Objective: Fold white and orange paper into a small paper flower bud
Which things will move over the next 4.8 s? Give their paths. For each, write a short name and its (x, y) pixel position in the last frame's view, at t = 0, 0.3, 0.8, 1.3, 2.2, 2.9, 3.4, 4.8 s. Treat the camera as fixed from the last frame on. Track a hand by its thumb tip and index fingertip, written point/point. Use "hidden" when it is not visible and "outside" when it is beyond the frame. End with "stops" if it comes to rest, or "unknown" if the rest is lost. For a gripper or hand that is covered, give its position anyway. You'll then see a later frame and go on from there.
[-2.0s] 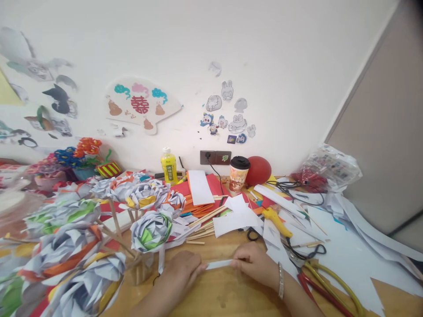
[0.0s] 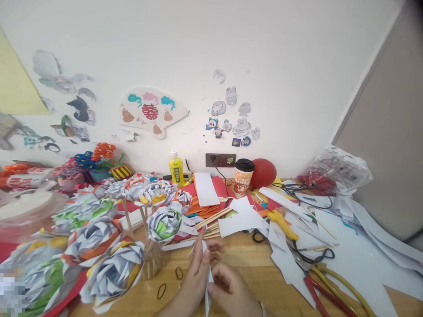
bundle of folded white and orange paper strips: (208, 271) (214, 263) (212, 263) (207, 253) (205, 256) (204, 253) (201, 248) (209, 255)
left hand: (205, 246)/(205, 228) (215, 254)/(222, 255) (215, 256)/(214, 265) (208, 248)/(210, 255) (207, 248)/(206, 259) (204, 244)/(204, 254) (206, 247)/(205, 258) (209, 252)/(207, 264)
right hand: (207, 285)/(215, 287) (214, 271)/(221, 279) (222, 268)/(221, 278) (224, 262)/(216, 258) (210, 218)/(210, 219) (215, 224)/(211, 227) (208, 246)/(200, 248) (215, 253)/(206, 253)

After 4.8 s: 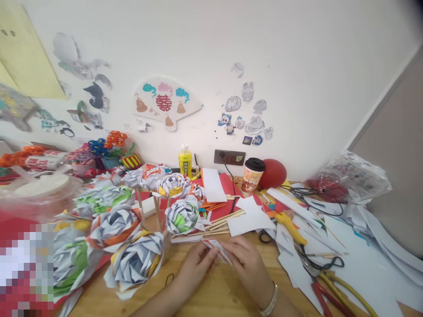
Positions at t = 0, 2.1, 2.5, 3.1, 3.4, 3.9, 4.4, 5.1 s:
bundle of folded white and orange paper strips: (218, 250) (206, 252) (200, 260) (197, 240) (198, 241) (198, 238) (200, 240) (203, 242)
left hand: (219, 247)/(216, 259) (203, 234)/(213, 234) (216, 249)/(213, 275) (201, 229)/(198, 245) (202, 230)/(199, 245) (200, 230)/(197, 246) (204, 231)/(201, 249) (206, 233)/(209, 242)
right hand: (225, 249)/(216, 248) (224, 255)/(220, 241) (196, 245)/(194, 245) (205, 223)/(202, 225) (197, 219)/(196, 219) (205, 233)/(198, 231) (211, 238)/(200, 241) (216, 207)/(211, 209)

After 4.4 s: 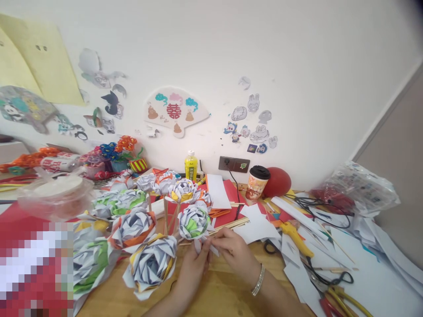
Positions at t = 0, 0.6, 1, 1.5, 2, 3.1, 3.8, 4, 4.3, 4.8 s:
bundle of folded white and orange paper strips: (207, 247) (209, 249) (208, 247) (211, 249) (211, 251) (220, 263) (212, 250) stops
orange paper strip: hidden (218, 211) (221, 236) (209, 240) hidden hidden hidden hidden hidden hidden
left hand: (212, 237)/(208, 256) (213, 239)/(215, 249) (212, 238)/(213, 250) (216, 243)/(217, 267) (215, 244)/(216, 265) (224, 255)/(229, 271) (215, 245)/(216, 272) (216, 248)/(219, 274) (217, 249)/(220, 273) (218, 248)/(217, 273)
right hand: (218, 245)/(207, 248) (221, 214)/(216, 216) (218, 226)/(213, 226) (210, 236)/(209, 239) unknown

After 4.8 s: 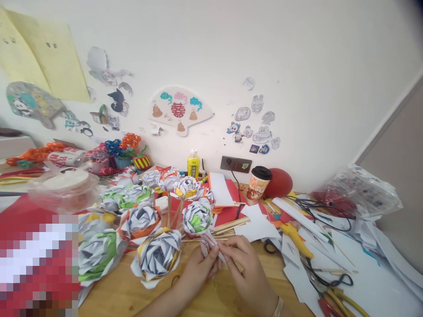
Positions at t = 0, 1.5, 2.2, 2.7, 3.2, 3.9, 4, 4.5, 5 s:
bundle of folded white and orange paper strips: (213, 247) (223, 271) (222, 254) (211, 247) (201, 241) (209, 250) stops
folded white paper strip: hidden hidden hidden hidden (215, 246) (225, 254) (225, 254) (225, 254) (224, 260)
left hand: (219, 245)/(218, 268) (224, 246)/(230, 266) (227, 252)/(228, 266) unknown
right hand: (227, 254)/(215, 250) (229, 253)/(230, 252) (224, 252)/(224, 251) (205, 230)/(203, 228) (216, 251)/(211, 242) (217, 215)/(212, 213) (215, 213)/(212, 214) (221, 212)/(217, 213) (219, 248)/(209, 238)

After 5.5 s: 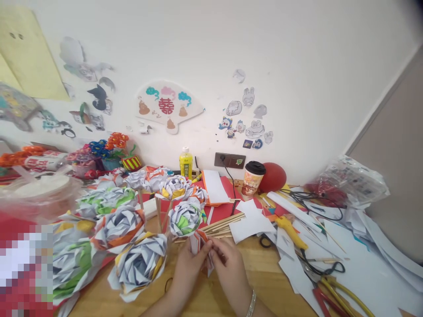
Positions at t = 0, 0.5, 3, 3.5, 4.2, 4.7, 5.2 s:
bundle of folded white and orange paper strips: (204, 247) (201, 248) (216, 267) (209, 253) (203, 250) stops
left hand: (211, 239)/(203, 244) (205, 230)/(203, 242) (217, 250)/(218, 261) (216, 243)/(214, 243) (210, 237)/(203, 238) (209, 235)/(202, 231) (208, 234)/(202, 235)
right hand: (212, 249)/(205, 240) (225, 264)/(216, 265) (199, 214)/(197, 217) (218, 251)/(207, 245) (214, 260)/(205, 243) (215, 259)/(208, 239) (213, 260)/(204, 242)

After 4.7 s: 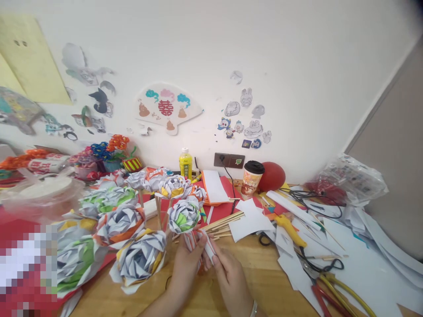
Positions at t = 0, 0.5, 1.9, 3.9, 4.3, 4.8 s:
right hand: (215, 257)/(207, 238) (212, 258)/(204, 240) (213, 260)/(206, 256) (214, 258)/(213, 267) (212, 264)/(208, 260) (210, 264)/(211, 238)

